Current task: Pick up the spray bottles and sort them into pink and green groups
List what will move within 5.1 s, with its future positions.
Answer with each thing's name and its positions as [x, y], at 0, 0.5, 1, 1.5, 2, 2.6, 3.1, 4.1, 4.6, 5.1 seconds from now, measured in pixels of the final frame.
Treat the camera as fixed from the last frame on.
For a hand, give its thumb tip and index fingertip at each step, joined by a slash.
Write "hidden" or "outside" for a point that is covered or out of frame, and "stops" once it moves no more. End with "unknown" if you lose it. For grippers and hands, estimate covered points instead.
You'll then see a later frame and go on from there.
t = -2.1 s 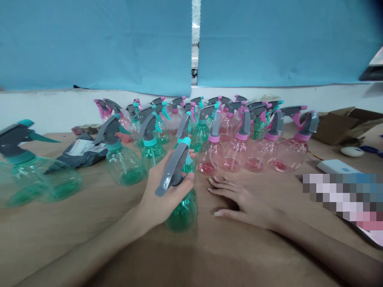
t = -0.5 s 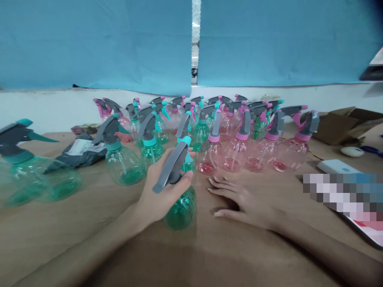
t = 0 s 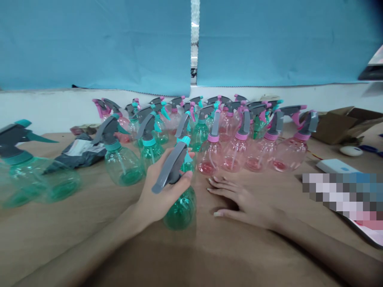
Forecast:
green spray bottle with grey trigger head: [178, 192] [178, 192] [177, 195] [179, 194] [179, 193] [157, 210] [73, 232] [77, 187] [79, 172] [79, 163]
green spray bottle with grey trigger head: [120, 154] [120, 154] [120, 154] [120, 154] [120, 154] [120, 154] [120, 154] [120, 154] [121, 159] [119, 163]
left hand: [189, 171]/[192, 156] [189, 171]/[191, 157] [185, 176]/[188, 168] [188, 173]/[191, 155] [187, 175]/[191, 158] [162, 191]/[166, 170] [72, 223]/[58, 182] unknown

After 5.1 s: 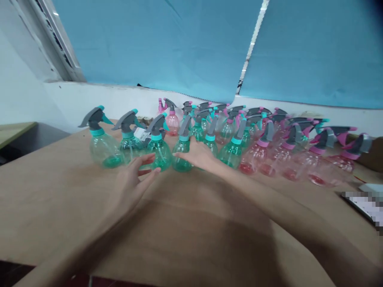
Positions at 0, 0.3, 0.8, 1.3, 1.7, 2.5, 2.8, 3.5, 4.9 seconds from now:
green spray bottle with grey trigger head: [183, 147] [189, 165] [255, 190] [248, 178] [246, 172] [247, 172] [245, 172] stops
left hand: [159, 168]/[155, 155] [193, 161]/[184, 143] [276, 173]/[270, 156] [262, 164]/[268, 151] [257, 160]/[263, 148] [252, 163]/[257, 160] [251, 161]/[255, 158] [250, 161]/[255, 148] [250, 159]/[253, 147]
right hand: [174, 154]/[190, 142] [183, 176]/[194, 158] [246, 206]/[252, 180] [245, 207]/[243, 170] [251, 203]/[241, 180] [254, 195]/[243, 181] [254, 195]/[243, 180] [260, 197]/[249, 181] [260, 197]/[249, 181]

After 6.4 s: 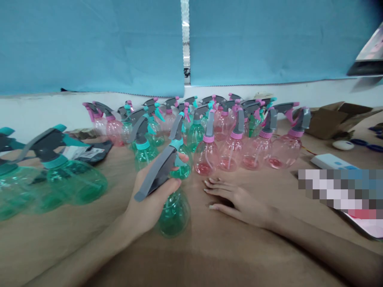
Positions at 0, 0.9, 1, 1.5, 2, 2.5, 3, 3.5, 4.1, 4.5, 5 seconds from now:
left hand: [177, 178]/[187, 168] [180, 174]/[180, 157] [180, 174]/[181, 158] [181, 173]/[182, 157] [180, 173]/[181, 158] [179, 177]/[185, 166] [176, 179]/[181, 173] [182, 177]/[185, 149] [180, 176]/[188, 155] stops

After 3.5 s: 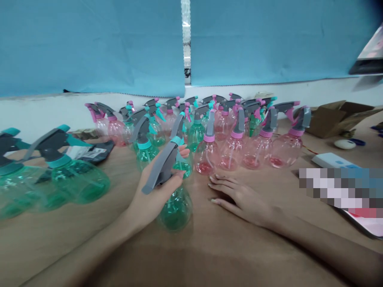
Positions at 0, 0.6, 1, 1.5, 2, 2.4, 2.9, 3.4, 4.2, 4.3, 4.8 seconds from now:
left hand: [183, 176]/[186, 148] [181, 175]/[189, 154] [181, 175]/[189, 152] [181, 175]/[190, 155] [180, 174]/[191, 162] [177, 177]/[183, 172] [180, 172]/[186, 158] [181, 171]/[185, 151] [182, 172]/[186, 154] stops

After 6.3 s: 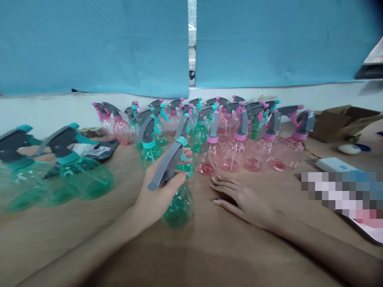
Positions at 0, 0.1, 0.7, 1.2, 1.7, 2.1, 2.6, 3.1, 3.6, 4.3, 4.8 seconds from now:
green spray bottle with grey trigger head: [177, 189] [176, 189] [167, 194] [114, 210] [117, 176] [118, 167] [118, 159] stops
green spray bottle with grey trigger head: [150, 150] [150, 150] [150, 150] [150, 150] [150, 150] [150, 150] [150, 150] [150, 157] [148, 174] [163, 217] [177, 206]
left hand: [185, 171]/[190, 152] [184, 171]/[189, 152] [177, 176]/[178, 155] [123, 183]/[121, 161] [68, 202]/[70, 186] [68, 208]/[68, 192] [86, 209]/[89, 195] [102, 221]/[108, 207] [117, 208]/[120, 195] [174, 190]/[179, 171] [186, 181]/[190, 179]
right hand: [217, 203]/[209, 186] [217, 203]/[209, 187] [182, 225]/[184, 191] [97, 240]/[129, 189] [99, 192]/[126, 165] [103, 180]/[129, 157] [122, 176]/[138, 157] [138, 162]/[163, 145] [133, 186]/[160, 168] [172, 256]/[188, 204] [215, 222]/[207, 192]

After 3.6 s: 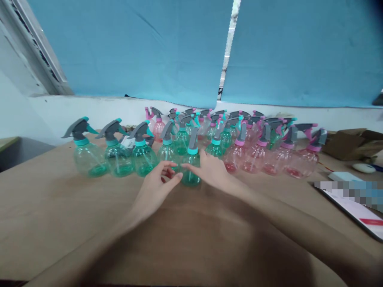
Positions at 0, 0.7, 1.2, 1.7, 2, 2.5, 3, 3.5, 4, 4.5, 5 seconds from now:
green spray bottle with grey trigger head: [191, 159] [211, 183] [222, 176] stops
left hand: [181, 173]/[177, 168] [221, 165]/[223, 155] [228, 162]/[230, 161] [228, 161]/[227, 164] [229, 160]/[228, 162] [230, 160]/[231, 160] [229, 160]/[228, 162] [230, 160]/[229, 161] [230, 160]/[230, 162] [228, 161]/[227, 163] [228, 161]/[226, 166]
right hand: [184, 164]/[198, 157] [217, 208]/[222, 183] [240, 201]/[233, 181] [241, 199]/[232, 179] stops

